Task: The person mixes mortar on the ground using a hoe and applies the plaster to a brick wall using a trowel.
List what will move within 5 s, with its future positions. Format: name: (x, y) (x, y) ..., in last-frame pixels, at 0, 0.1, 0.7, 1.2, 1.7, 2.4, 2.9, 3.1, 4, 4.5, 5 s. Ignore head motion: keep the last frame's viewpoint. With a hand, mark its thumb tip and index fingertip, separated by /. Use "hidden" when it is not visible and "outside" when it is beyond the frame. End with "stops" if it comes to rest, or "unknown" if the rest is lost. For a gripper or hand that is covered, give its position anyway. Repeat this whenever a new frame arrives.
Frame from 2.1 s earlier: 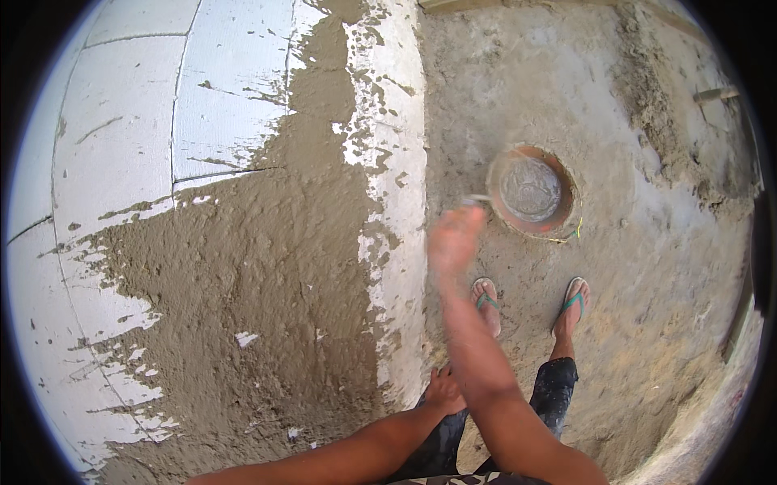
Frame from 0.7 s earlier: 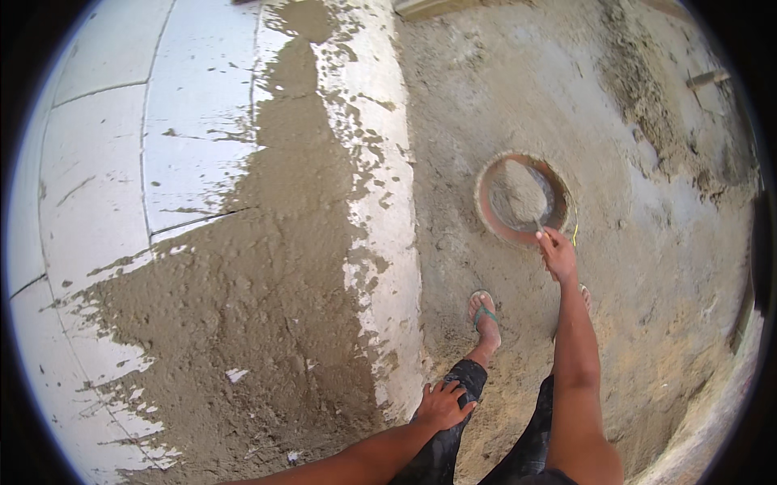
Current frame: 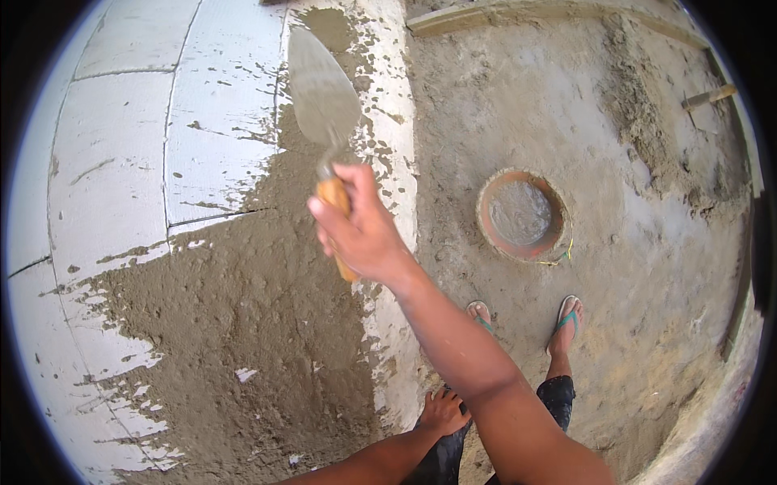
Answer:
pointed trowel with wooden handle: (329, 127) (411, 175) (522, 221) (535, 214) (448, 29) (554, 205) (523, 226) (528, 226) (483, 50) (556, 205) (520, 230)
left hand: (472, 413)/(463, 397) (473, 410)/(464, 394) (474, 415)/(465, 400) (472, 404)/(463, 385) (420, 403)/(416, 388) (477, 405)/(470, 384) (473, 406)/(465, 388) (475, 402)/(467, 383) (474, 393)/(464, 375) (480, 408)/(473, 388) (477, 413)/(469, 395)
right hand: (314, 204)/(325, 177) (408, 238)/(415, 218) (530, 231)/(538, 234) (549, 247)/(546, 246) (403, 59)/(426, 52) (548, 229)/(556, 226) (538, 244)/(539, 247) (547, 250)/(543, 250) (465, 84)/(478, 80) (552, 227)/(562, 226) (538, 243)/(541, 251)

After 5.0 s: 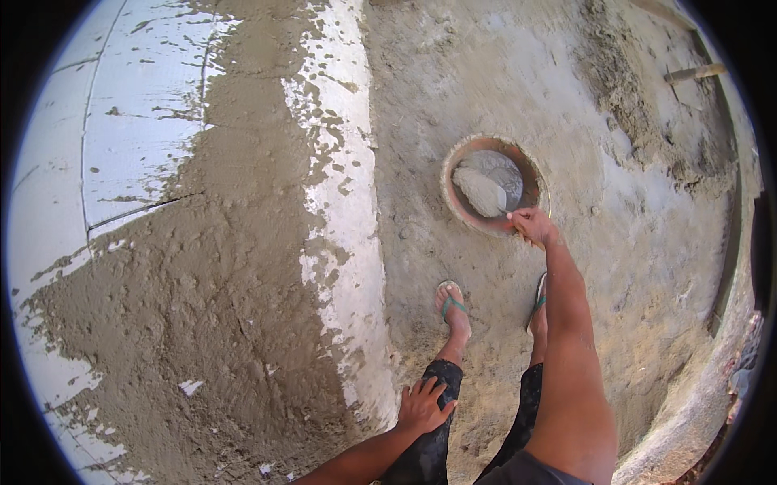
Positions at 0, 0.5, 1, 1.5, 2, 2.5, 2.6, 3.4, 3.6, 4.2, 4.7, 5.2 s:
pointed trowel with wooden handle: (489, 201) (580, 166) (114, 80) (527, 165) (491, 195) (547, 172) (569, 141) (640, 240) (662, 342) (657, 213) outside (517, 31)
mortar-caked orange bucket with yellow cord handle: (494, 183) (494, 183) (494, 183) (494, 183) (494, 183) (494, 183) (494, 183) (494, 183) (483, 184) (472, 208) outside (598, 205)
left hand: (455, 403)/(445, 384) (423, 396)/(415, 378) (404, 405)/(397, 390) (460, 407)/(449, 384) (454, 406)/(440, 385) (425, 403)/(414, 383) (424, 409)/(416, 388) (483, 264)/(472, 271) (501, 219)/(502, 223) (466, 281)/(460, 274) outside/(412, 477) (494, 404)/(429, 315)
right hand: (510, 215)/(513, 224) (556, 228)/(564, 211) (103, 193)/(130, 146) (526, 192)/(536, 189) (513, 208)/(517, 212) (521, 241)/(536, 223) (514, 208)/(540, 193) (629, 282)/(638, 272) (656, 361)/(662, 361) (669, 267)/(670, 251) unknown

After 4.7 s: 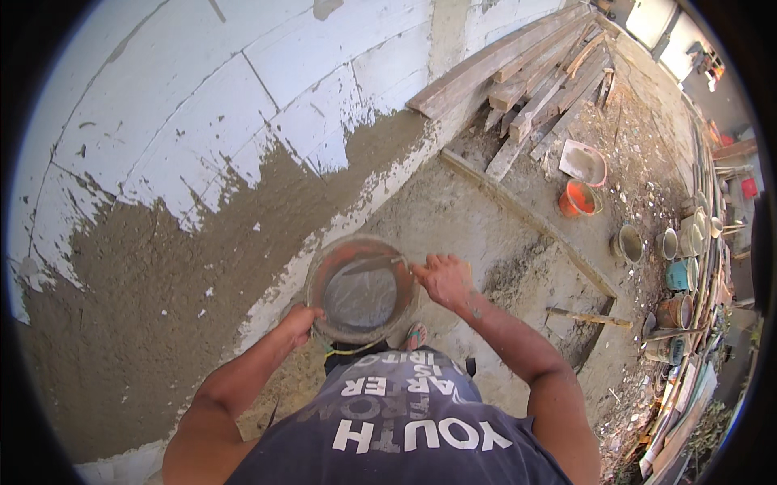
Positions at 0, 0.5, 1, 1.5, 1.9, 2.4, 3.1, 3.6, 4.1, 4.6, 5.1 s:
pointed trowel with wooden handle: (391, 262) (427, 237) (432, 188) (455, 157) (440, 77) (488, 153) (521, 165) (436, 100) (498, 153) (528, 168) (531, 171)
mortar-caked orange bucket with yellow cord handle: (362, 290) (405, 255) (423, 188) (441, 167) (500, 185) (513, 167) (519, 178) (530, 190) (526, 169) (530, 166) (527, 187)
left hand: (323, 315)/(327, 307) (378, 276)/(374, 262) (405, 217)/(398, 208) (457, 204)/(440, 204) (532, 213)/(519, 218) (536, 193)/(521, 203) (542, 205)/(526, 214) (558, 212)/(543, 222) (547, 197)/(532, 207) (548, 191)/(532, 200) (554, 212)/(540, 220)
right hand: (423, 280)/(418, 270) (444, 247)/(447, 241) (457, 179)/(457, 176) (479, 140)/(466, 141) (457, 70)/(452, 73) (492, 136)/(482, 137) (520, 144)/(509, 147) (439, 92)/(440, 96) (500, 134)/(489, 133) (520, 149)/(510, 154) (527, 146)/(515, 149)

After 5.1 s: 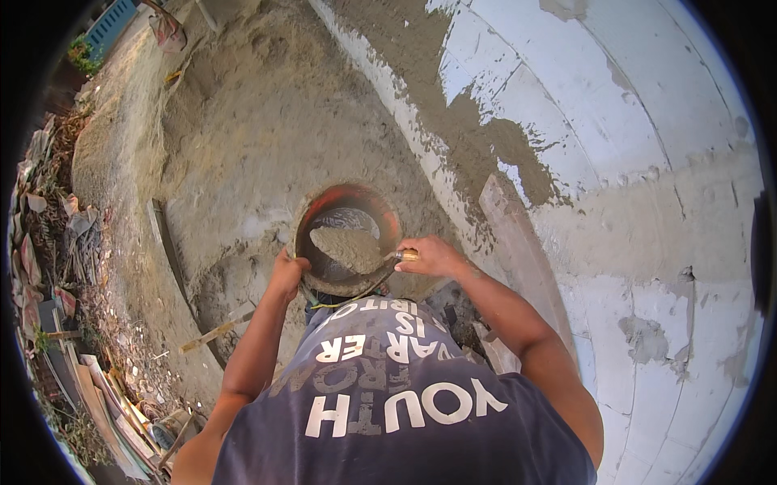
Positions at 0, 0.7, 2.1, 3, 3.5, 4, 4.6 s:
pointed trowel with wooden handle: (364, 253) (438, 190) (380, 189) (389, 219) (375, 242) (367, 171) (390, 168)
mortar-caked orange bucket with yellow cord handle: (347, 239) (360, 237) (319, 238) (373, 229) (360, 229) (322, 226) (350, 213)
left hand: (308, 264)/(308, 245) (320, 257)/(319, 236) (288, 275)/(283, 257) (339, 248)/(335, 229) (323, 250)/(323, 227) (289, 260)/(284, 240) (318, 238)/(314, 220)
right hand: (399, 266)/(403, 253) (468, 207)/(473, 200) (404, 188)/(404, 195) (411, 233)/(415, 225) (400, 253)/(406, 244) (401, 175)/(401, 177) (427, 170)/(428, 162)

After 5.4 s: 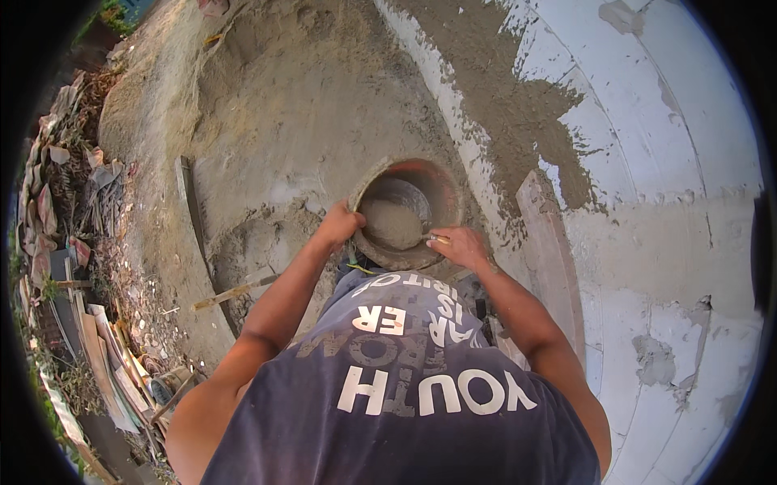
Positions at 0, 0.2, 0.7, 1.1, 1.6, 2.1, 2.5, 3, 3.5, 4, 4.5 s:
pointed trowel with wooden handle: (407, 229) (409, 225) (468, 127) (483, 134) (440, 212) (415, 229) (406, 168) (522, 48) (429, 192) (404, 210) (384, 97)
mortar-caked orange bucket with yellow cord handle: (407, 213) (396, 214) (372, 203) (387, 209) (418, 230) (398, 214) (365, 197) (370, 201) (409, 218) (393, 195) (341, 146)
left hand: (365, 224)/(367, 203) (355, 229)/(357, 206) (331, 228)/(329, 210) (347, 226)/(347, 207) (384, 235)/(379, 213) (357, 227)/(357, 204) (329, 224)/(326, 203) (333, 226)/(330, 204) (373, 228)/(366, 204) (351, 212)/(350, 190) (306, 171)/(302, 153)
right hand: (433, 249)/(433, 238) (432, 238)/(436, 226) (486, 136)/(484, 144) (511, 155)/(516, 148) (457, 241)/(460, 234) (436, 241)/(441, 233) (441, 178)/(440, 176) (537, 73)/(541, 72) (446, 220)/(452, 209) (429, 226)/(433, 216) (418, 100)/(420, 99)

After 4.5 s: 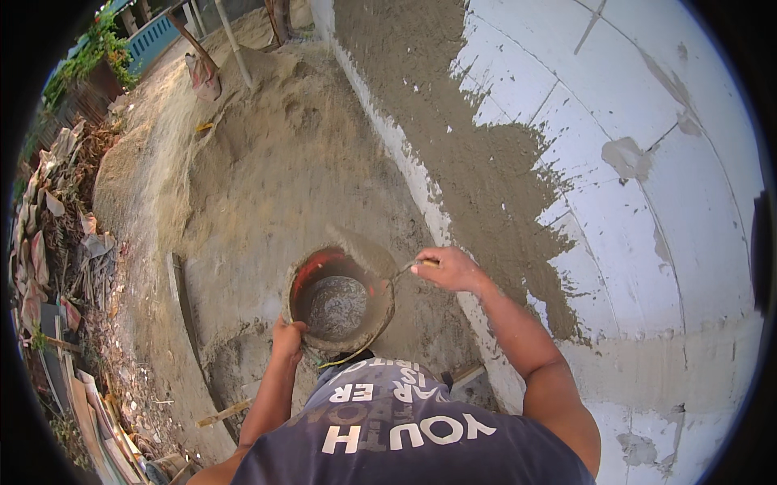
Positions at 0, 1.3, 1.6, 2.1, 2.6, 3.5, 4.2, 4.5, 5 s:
pointed trowel with wooden handle: (381, 266) (377, 310) (372, 289) (508, 83) (384, 245) (365, 253) (454, 86) (378, 229) (375, 283)
mortar-caked orange bucket with yellow cord handle: (339, 299) (364, 291) (356, 282) (328, 273) (353, 278) (348, 251) (317, 278) (355, 262) (370, 258)
left hand: (306, 328)/(300, 305) (329, 305)/(326, 281) (324, 304)/(317, 282) (295, 299)/(287, 278) (316, 284)/(313, 262) (314, 273)/(308, 255) (286, 302)/(280, 286) (319, 278)/(312, 259) (331, 266)/(331, 243)
right hand: (415, 272)/(417, 263) (401, 314)/(407, 307) (402, 298)/(403, 286) (513, 80)/(511, 91) (406, 260)/(406, 250) (396, 259)/(395, 250) (483, 110)/(485, 109) (399, 241)/(400, 233) (397, 287)/(397, 280)

